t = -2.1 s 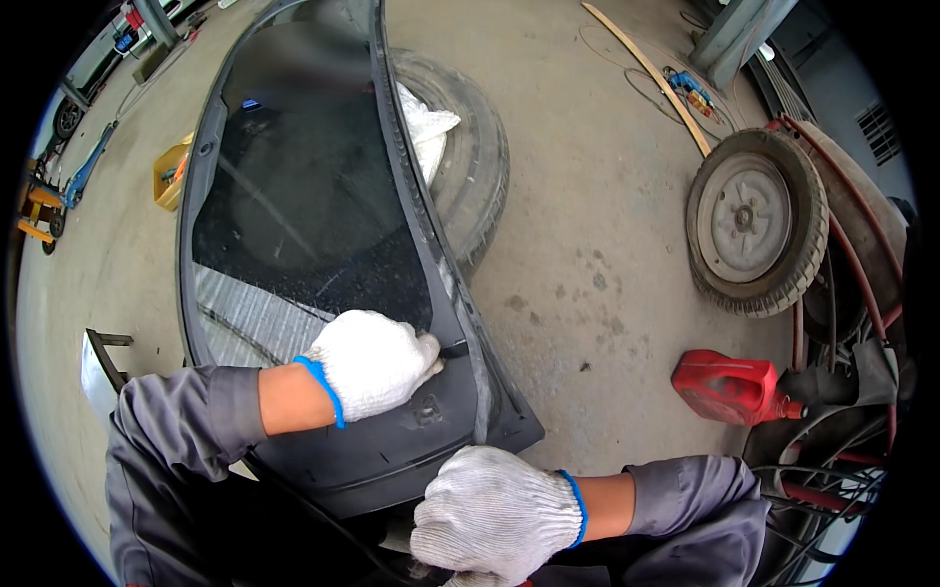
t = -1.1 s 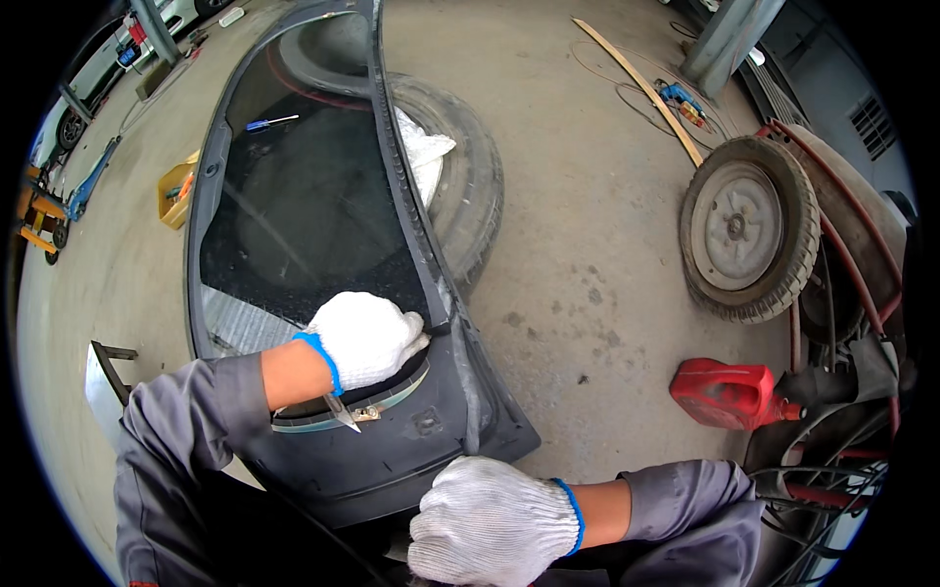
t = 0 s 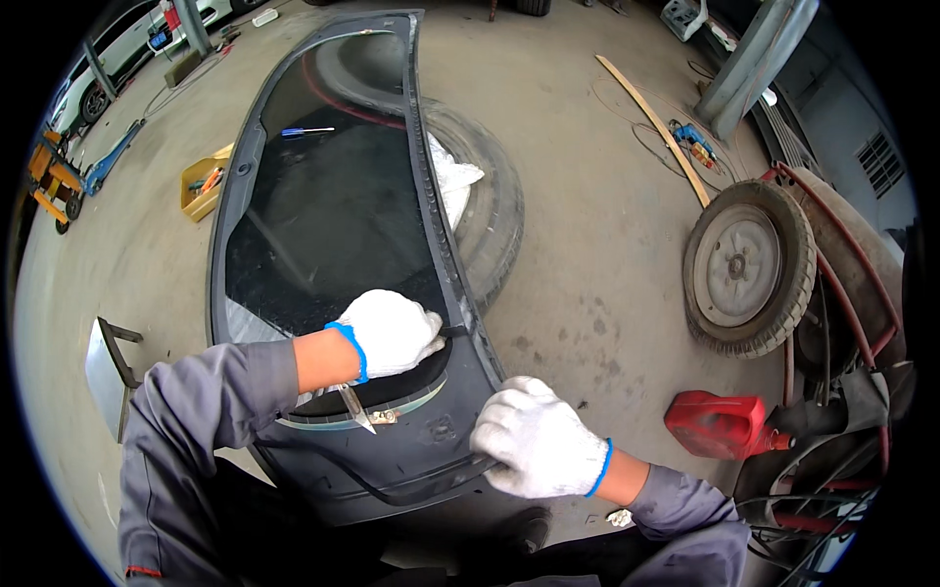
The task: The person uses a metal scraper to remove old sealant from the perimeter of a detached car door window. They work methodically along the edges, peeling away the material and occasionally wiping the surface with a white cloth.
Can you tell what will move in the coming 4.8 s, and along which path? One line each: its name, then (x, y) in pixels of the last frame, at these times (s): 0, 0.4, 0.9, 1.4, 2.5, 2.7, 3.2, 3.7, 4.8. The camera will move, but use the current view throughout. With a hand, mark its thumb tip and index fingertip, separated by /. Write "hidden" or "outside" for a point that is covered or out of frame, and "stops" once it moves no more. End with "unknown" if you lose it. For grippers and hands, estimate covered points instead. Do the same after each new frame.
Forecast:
metal scraper: (451, 332) (457, 330) (457, 330) (461, 329) (463, 337) (463, 334) (466, 331) (463, 325) (459, 314)
long dark rubber seal strip: (496, 384) (517, 418) (529, 383) (551, 408) stops
left hand: (438, 345)/(415, 332) (443, 344)/(427, 324) (448, 347)/(423, 328) (451, 348)/(427, 329) (459, 355)/(426, 348) (459, 348)/(428, 343) (458, 346)/(431, 335) (458, 341)/(428, 329) (455, 330)/(424, 321)
right hand: (493, 469)/(489, 445) (491, 417)/(489, 398) (538, 366)/(515, 354) (500, 346)/(514, 333) unknown

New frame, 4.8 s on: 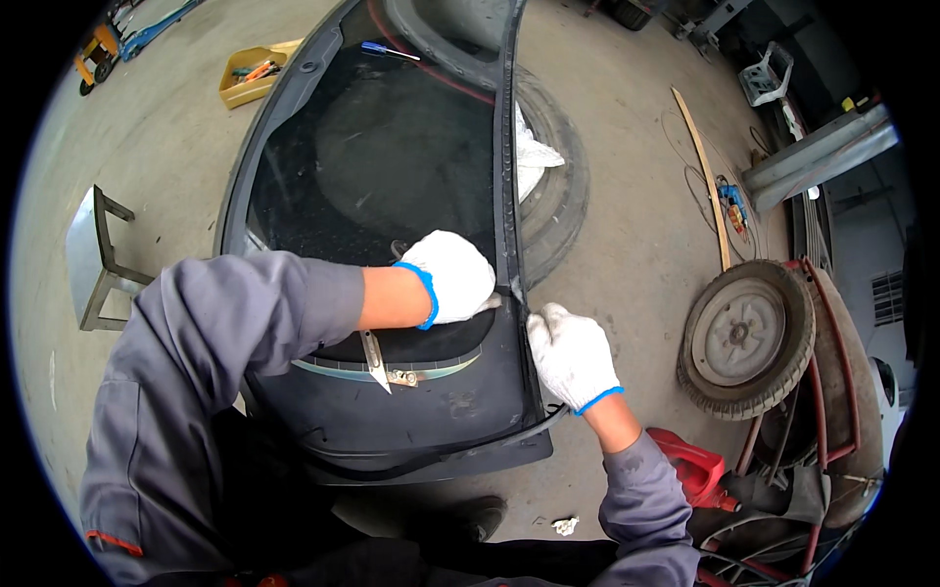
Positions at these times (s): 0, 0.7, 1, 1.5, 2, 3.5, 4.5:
metal scraper: (501, 291) (503, 298) (502, 290) (504, 280) (504, 267) stops
long dark rubber seal strip: (560, 412) (556, 405) (555, 402) (555, 402) (557, 403) (564, 384) (564, 385)
left hand: (493, 306)/(462, 286) (494, 311)/(462, 293) (491, 302)/(461, 285) (493, 290)/(464, 274) (497, 277)/(466, 263) stops
right hand: (530, 320)/(545, 330) (526, 311)/(539, 316) (525, 311)/(539, 316) (525, 310)/(538, 316) (527, 307)/(539, 312) (522, 275)/(537, 276) (525, 273)/(539, 278)

